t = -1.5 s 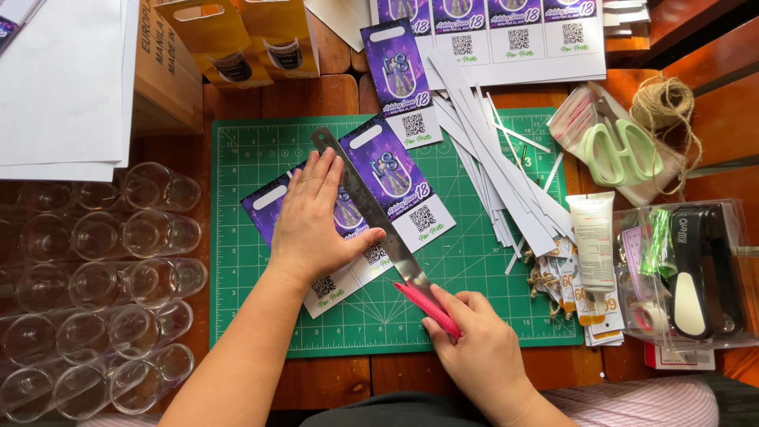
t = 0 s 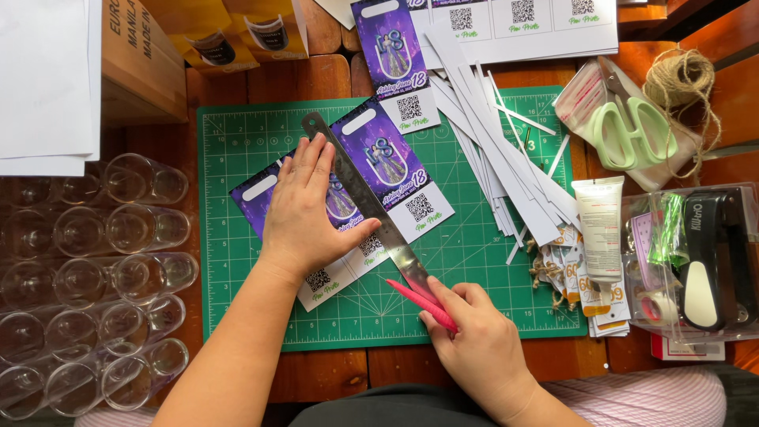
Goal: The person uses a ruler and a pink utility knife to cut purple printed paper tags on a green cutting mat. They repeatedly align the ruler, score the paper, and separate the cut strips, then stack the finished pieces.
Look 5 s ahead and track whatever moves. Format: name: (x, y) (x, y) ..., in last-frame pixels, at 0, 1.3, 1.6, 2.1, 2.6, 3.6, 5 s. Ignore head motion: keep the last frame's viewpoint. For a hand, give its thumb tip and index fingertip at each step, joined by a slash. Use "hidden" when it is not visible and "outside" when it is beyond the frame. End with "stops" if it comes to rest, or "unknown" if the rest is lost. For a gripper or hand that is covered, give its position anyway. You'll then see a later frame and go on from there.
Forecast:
pink utility knife: (425, 306) (426, 301) (429, 299) (371, 161) (345, 149) (374, 206) (445, 174)
single purple printed tag: (393, 170) (393, 170) (393, 170) (393, 170) (393, 170) (393, 170) (400, 187)
left hand: (378, 223)/(330, 146) (381, 225)/(328, 144) (392, 241)/(328, 140) (391, 247)/(327, 147) (372, 231)/(330, 145) (383, 239)/(329, 147) (394, 246)/(327, 148)
right hand: (426, 317)/(432, 280) (425, 316)/(430, 280) (426, 321)/(433, 281) (379, 188)/(379, 159) (354, 171)/(341, 133) (384, 231)/(377, 188) (420, 214)/(445, 195)

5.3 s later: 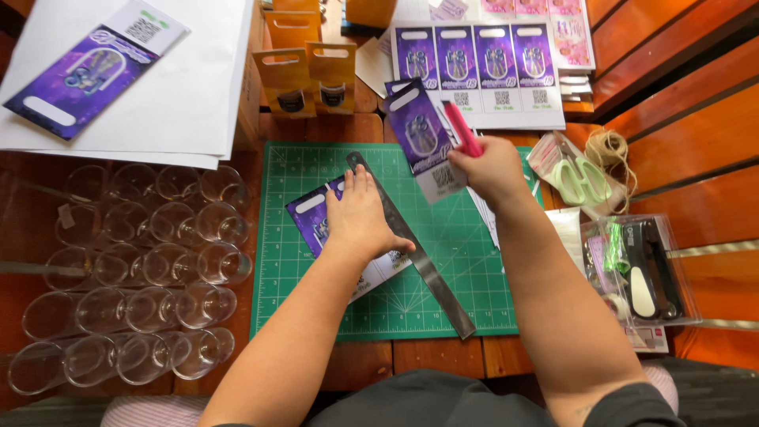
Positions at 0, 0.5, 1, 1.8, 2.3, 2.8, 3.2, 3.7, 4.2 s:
metal ruler: (408, 242) (405, 237) (406, 238) (413, 227) stops
pink utility knife: (463, 129) (451, 263) (458, 280) (453, 270) (443, 286) stops
single purple printed tag: (427, 140) (408, 127) stops
sheet of purple printed tags: (347, 237) (347, 237) (347, 237) (362, 218) (353, 226) stops
left hand: (416, 252)/(367, 176) (416, 250)/(368, 176) (395, 265)/(350, 193) (404, 213)/(376, 166) (402, 226)/(369, 167) (410, 234)/(373, 165) (409, 228)/(373, 167) stops
right hand: (446, 155)/(451, 155) (437, 307)/(450, 273) (452, 300)/(456, 295) (448, 297)/(453, 266) (442, 307)/(445, 276) stops

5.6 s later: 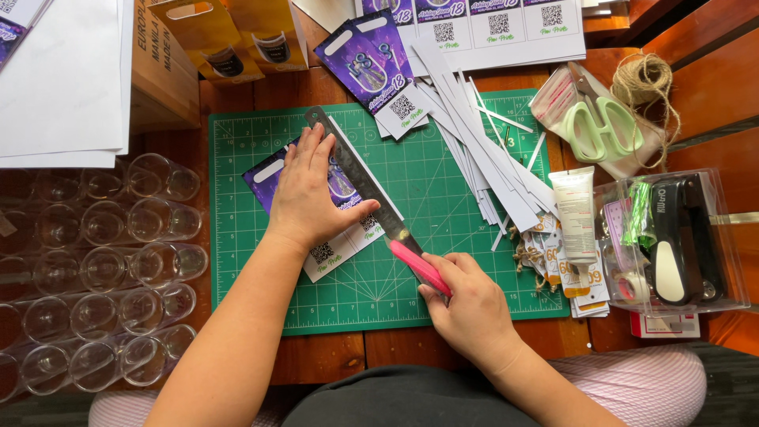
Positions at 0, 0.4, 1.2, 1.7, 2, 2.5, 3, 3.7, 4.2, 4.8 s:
pink utility knife: (421, 267) (421, 267) (420, 271) (367, 143) (340, 132) (340, 136) (367, 179) (438, 265) (377, 156) (457, 187)
thin white paper strip: hidden hidden hidden hidden hidden hidden hidden (394, 179) (394, 204) hidden
left hand: (377, 207)/(331, 136) (378, 207)/(330, 136) (383, 215)/(327, 133) (385, 223)/(327, 137) (367, 201)/(329, 136) (364, 200)/(331, 136) (376, 211)/(328, 135) (389, 221)/(325, 129) stops
right hand: (425, 290)/(426, 257) (425, 290)/(426, 257) (421, 292)/(423, 257) (372, 166)/(369, 128) (346, 155)/(337, 117) (344, 157)/(334, 123) (379, 198)/(364, 161) (445, 289)/(431, 247) (390, 172)/(386, 152) (472, 217)/(465, 196)

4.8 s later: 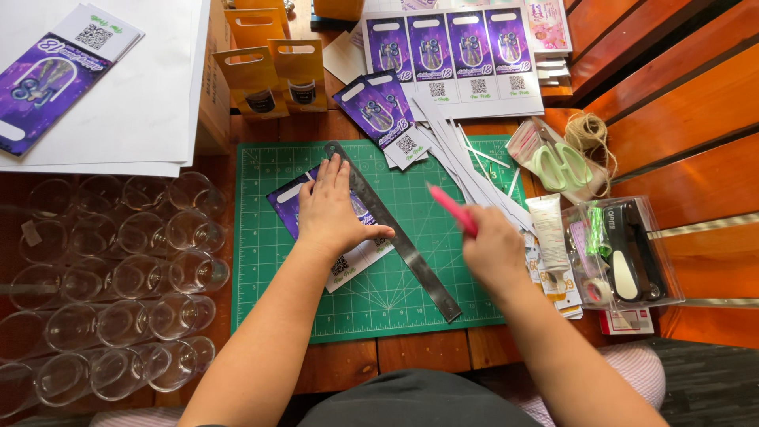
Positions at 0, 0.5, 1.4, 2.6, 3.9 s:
metal ruler: (390, 230) (384, 221) (401, 218) (366, 235) (365, 234)
pink utility knife: (453, 210) (427, 264) (453, 267) (391, 294) (388, 305)
sheet of purple printed tags: (330, 225) (337, 222) (350, 210) stops
left hand: (398, 237)/(345, 166) (334, 230)/(291, 176) (313, 173)/(302, 153) (361, 235)/(328, 177) (361, 235)/(327, 173)
right hand: (467, 235)/(460, 218) (431, 292)/(435, 276) (431, 291)/(442, 263) (395, 309)/(400, 276) (404, 318)/(401, 279)

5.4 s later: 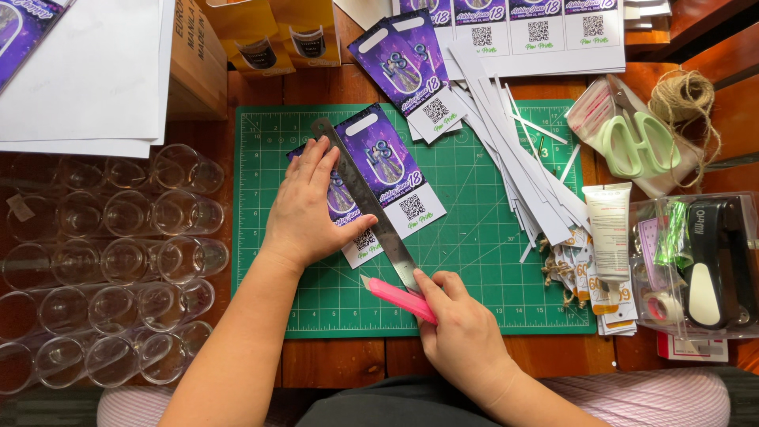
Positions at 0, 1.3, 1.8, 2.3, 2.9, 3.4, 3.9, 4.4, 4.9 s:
pink utility knife: (401, 299) (383, 170) (347, 146) (342, 148) (368, 205) (419, 274) (438, 292) (436, 304) (438, 306)
left hand: (374, 221)/(336, 148) (385, 244)/(333, 150) (365, 220)/(332, 147) (366, 229)/(334, 147) (379, 237)/(333, 149) (388, 240)/(331, 141) (385, 241)/(330, 146) (379, 235)/(329, 152) (377, 231)/(333, 156)
right hand: (425, 318)/(419, 272) (389, 199)/(388, 158) (350, 168)/(345, 132) (349, 169)/(342, 132) (381, 229)/(366, 182) (434, 305)/(423, 261) (422, 340)/(446, 292) (434, 337)/(439, 304) (432, 338)/(439, 304)

